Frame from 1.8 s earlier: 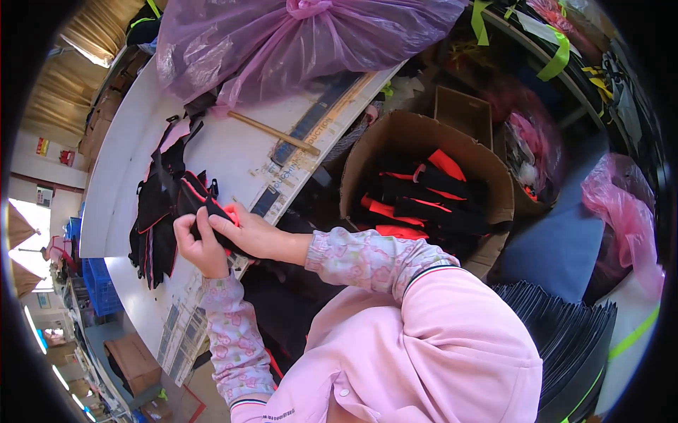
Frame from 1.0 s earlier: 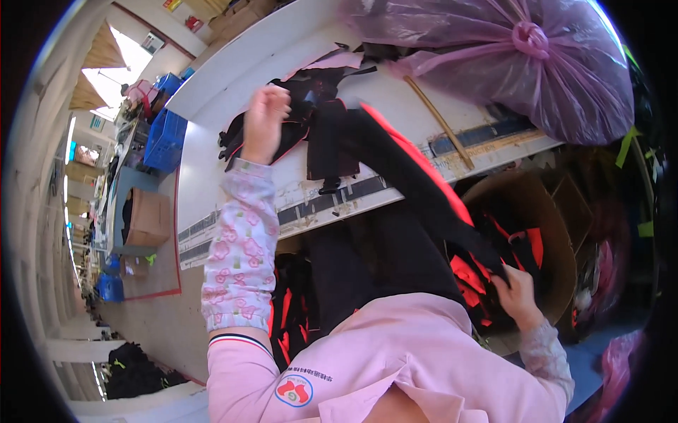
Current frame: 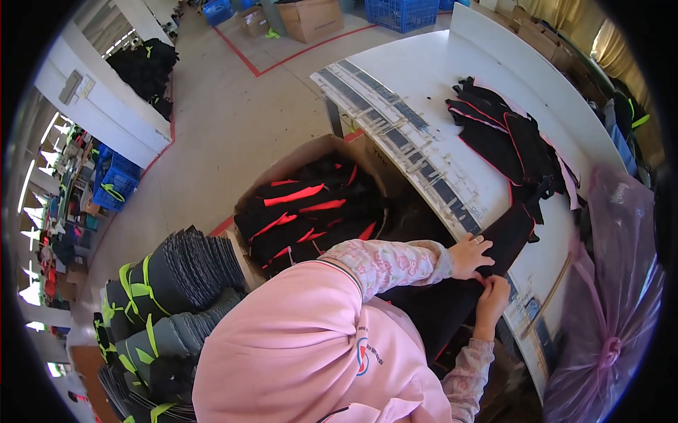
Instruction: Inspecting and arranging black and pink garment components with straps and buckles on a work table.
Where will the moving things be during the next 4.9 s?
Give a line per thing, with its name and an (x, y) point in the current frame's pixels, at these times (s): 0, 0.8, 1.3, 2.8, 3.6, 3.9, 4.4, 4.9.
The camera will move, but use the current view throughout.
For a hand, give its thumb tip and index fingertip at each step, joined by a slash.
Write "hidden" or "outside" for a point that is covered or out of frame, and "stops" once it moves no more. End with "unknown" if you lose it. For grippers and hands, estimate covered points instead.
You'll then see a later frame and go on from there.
black padded strap piece with neon-red panel: (507, 239) (520, 264) (508, 272) (525, 261) (524, 265) (508, 298) (429, 402) hidden
black padded strap piece with neon-red panel: hidden (526, 202) (526, 202) (526, 202) (526, 202) (526, 202) (522, 200) (508, 249)
left hand: (478, 278)/(492, 263) (490, 265)/(498, 259) (506, 274)/(512, 284) (518, 249)/(521, 250) (532, 268)/(524, 260) (551, 228)/(541, 218) (513, 219)/(524, 202) (478, 271)/(484, 265)
right hand: (490, 284)/(495, 280) (514, 282)/(514, 280) (521, 296)/(522, 292) (529, 291)/(514, 274) (489, 289)/(504, 290) (484, 329)/(471, 336) (398, 416)/(412, 413) (492, 298)/(506, 288)

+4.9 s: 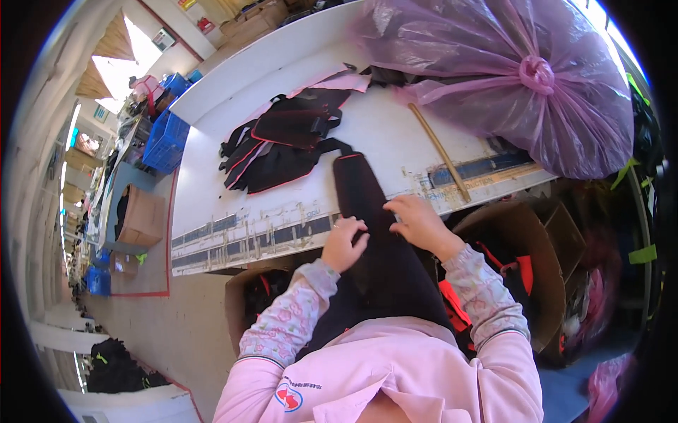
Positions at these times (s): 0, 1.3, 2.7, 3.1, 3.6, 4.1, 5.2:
black padded strap piece with neon-red panel: (361, 192) (383, 196) (390, 219) (398, 224) (356, 212) (382, 215) (450, 262)
left hand: (365, 237)/(362, 228) (360, 223)/(362, 212) (343, 223)/(352, 222) (339, 224)/(349, 219) (321, 214)/(326, 220) (375, 215)/(370, 215) (291, 145)/(287, 143)
right hand: (396, 232)/(392, 214) (388, 201)/(389, 202) (408, 204)/(406, 205) (415, 204)/(400, 199) (376, 220)/(357, 224) (373, 226)/(387, 222) (486, 332)/(491, 325)

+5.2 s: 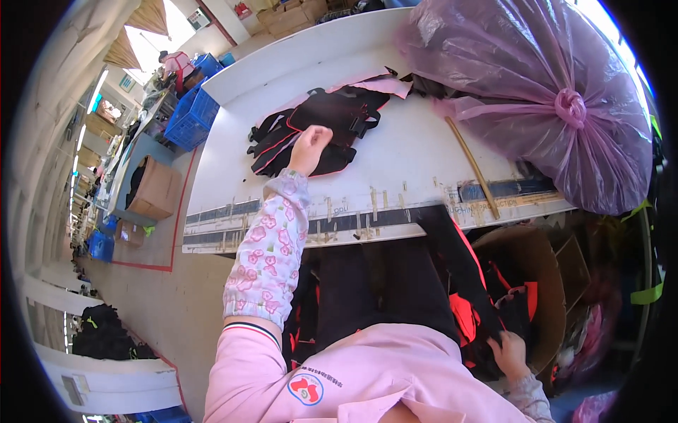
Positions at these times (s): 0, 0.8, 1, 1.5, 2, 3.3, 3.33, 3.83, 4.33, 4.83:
black padded strap piece with neon-red panel: (328, 160) (355, 199) (378, 202) (404, 188) (414, 191) (416, 230) (411, 229) (411, 215) (417, 224) (387, 211)
left hand: (333, 136)/(328, 134) (374, 228)/(371, 209) (356, 215)/(347, 198) (405, 254)/(407, 223) (409, 229)/(409, 218) (398, 207)/(408, 202) (387, 205)/(401, 204) (375, 220)/(384, 221) (372, 220)/(381, 226) (352, 197)/(363, 204)
right hand: (491, 348)/(497, 341) (397, 236)/(394, 216) (420, 206)/(414, 193) (419, 246)/(413, 226) (421, 224)/(426, 221) (436, 225)/(427, 214) (428, 223)/(418, 212) (438, 217)/(438, 217) (450, 208)/(440, 213) (417, 237)/(413, 220)

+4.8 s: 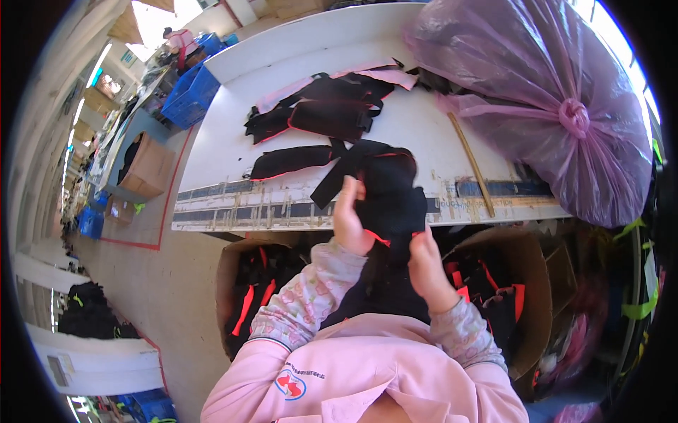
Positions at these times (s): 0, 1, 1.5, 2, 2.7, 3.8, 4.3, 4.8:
black padded strap piece with neon-red panel: (389, 201) (349, 228) (490, 324) hidden hidden hidden hidden hidden
black padded strap piece with neon-red panel: (291, 161) (296, 162) (298, 163) (392, 203) (393, 191) (394, 189) (401, 194) (391, 217)
left hand: (357, 181)/(368, 190) (317, 129)/(305, 138) (307, 177)/(302, 165) (384, 198)/(387, 198) (401, 237)/(402, 215) (392, 217)/(391, 201) (392, 212)/(399, 202) (375, 202)/(387, 206)
right hand: (418, 228)/(416, 211) (402, 293)/(395, 295) (488, 361)/(494, 352) (382, 239)/(387, 214) (417, 240)/(420, 227) (434, 195)/(432, 192) (433, 202)/(434, 199) (419, 211)/(412, 196)

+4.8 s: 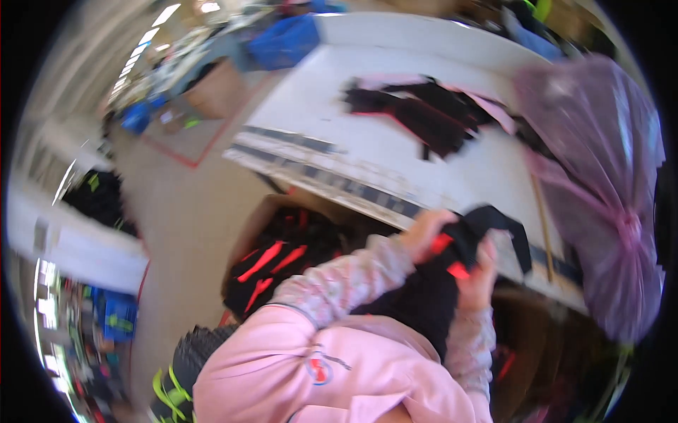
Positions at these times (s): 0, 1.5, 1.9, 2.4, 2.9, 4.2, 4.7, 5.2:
black padded strap piece with neon-red panel: (466, 239) (469, 212) (462, 236) (436, 231) (470, 381) hidden hidden hidden
black red-edged piece with buckle: (430, 126) (430, 126) (430, 126) (430, 126) (449, 129) (399, 194) (400, 179) (420, 154)
black padded strap piece with neon-red panel: hidden hidden hidden hidden hidden (439, 145) (439, 145) (464, 208)
pink and black piece with buckle: hidden hidden hidden hidden hidden (471, 140) (469, 126) (455, 129)
pink and black piece with buckle: hidden (397, 80) (397, 80) (397, 80) (397, 80) (415, 98) stops
pink and black piece with buckle: hidden (500, 114) (500, 114) (500, 114) (500, 114) (505, 180) (506, 166) (506, 166)
black red-edged piece with buckle: (370, 102) (370, 102) (370, 102) (370, 102) (370, 102) (363, 116) (372, 120) (372, 120)
left hand: (453, 218)/(460, 227) (453, 204)/(452, 198) (462, 227)/(463, 231) (429, 121)/(413, 124) (446, 126)/(441, 116) (421, 132)/(415, 114) (422, 226)/(429, 197) (442, 190)/(446, 183)
right hand: (487, 245)/(486, 229) (462, 242)/(464, 238) (449, 257)/(469, 248) (438, 290)/(430, 301) (463, 411)/(473, 407) (470, 163)/(485, 154) (498, 149)/(499, 146) (470, 234)/(481, 224)

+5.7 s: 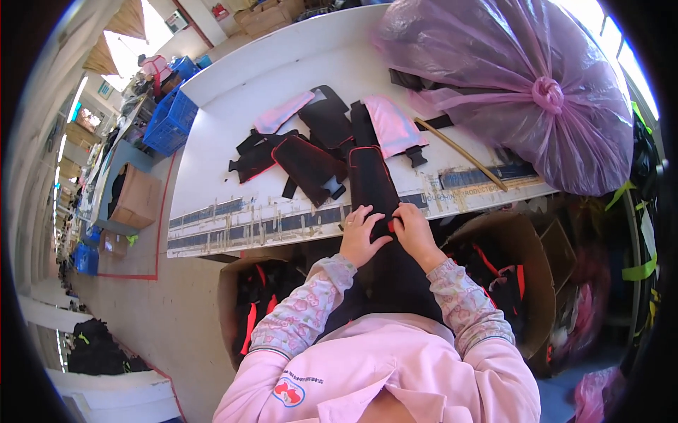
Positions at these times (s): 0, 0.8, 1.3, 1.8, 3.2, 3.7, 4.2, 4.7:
black padded strap piece with neon-red panel: (373, 188) (396, 188) (388, 197) (413, 183) (369, 180) (359, 214) (334, 199) (386, 215)
left hand: (388, 238)/(381, 215) (381, 217)/(383, 211) (376, 209)/(387, 213) (390, 214)/(394, 219) (354, 193)/(355, 180) (366, 204)/(368, 210) (337, 136)/(320, 144) (368, 98)/(358, 108)
right hand: (396, 224)/(398, 214) (410, 203)/(411, 203) (421, 196)/(418, 196) (443, 192)/(436, 193) (388, 211)/(387, 199) (360, 241)/(385, 206) (365, 239)/(369, 244) (442, 320)/(441, 325)

